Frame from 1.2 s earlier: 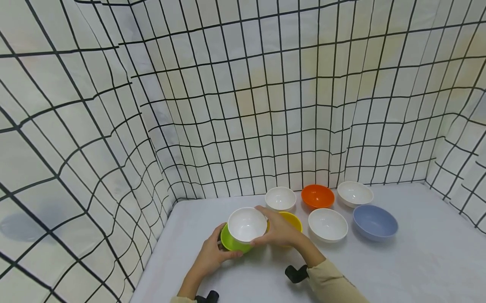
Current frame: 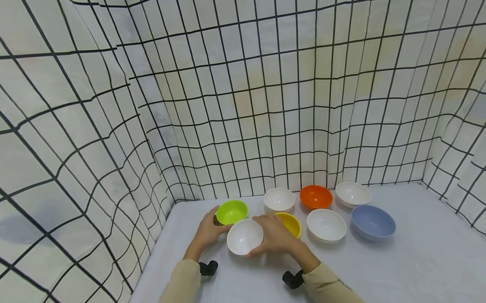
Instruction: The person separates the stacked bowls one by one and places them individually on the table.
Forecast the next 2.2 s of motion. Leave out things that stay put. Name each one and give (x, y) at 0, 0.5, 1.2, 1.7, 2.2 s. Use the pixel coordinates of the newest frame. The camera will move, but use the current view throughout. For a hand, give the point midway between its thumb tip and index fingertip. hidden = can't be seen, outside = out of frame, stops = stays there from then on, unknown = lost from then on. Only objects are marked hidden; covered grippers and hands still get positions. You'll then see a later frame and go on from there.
lime green bowl: (232, 214) (236, 208) (240, 207) stops

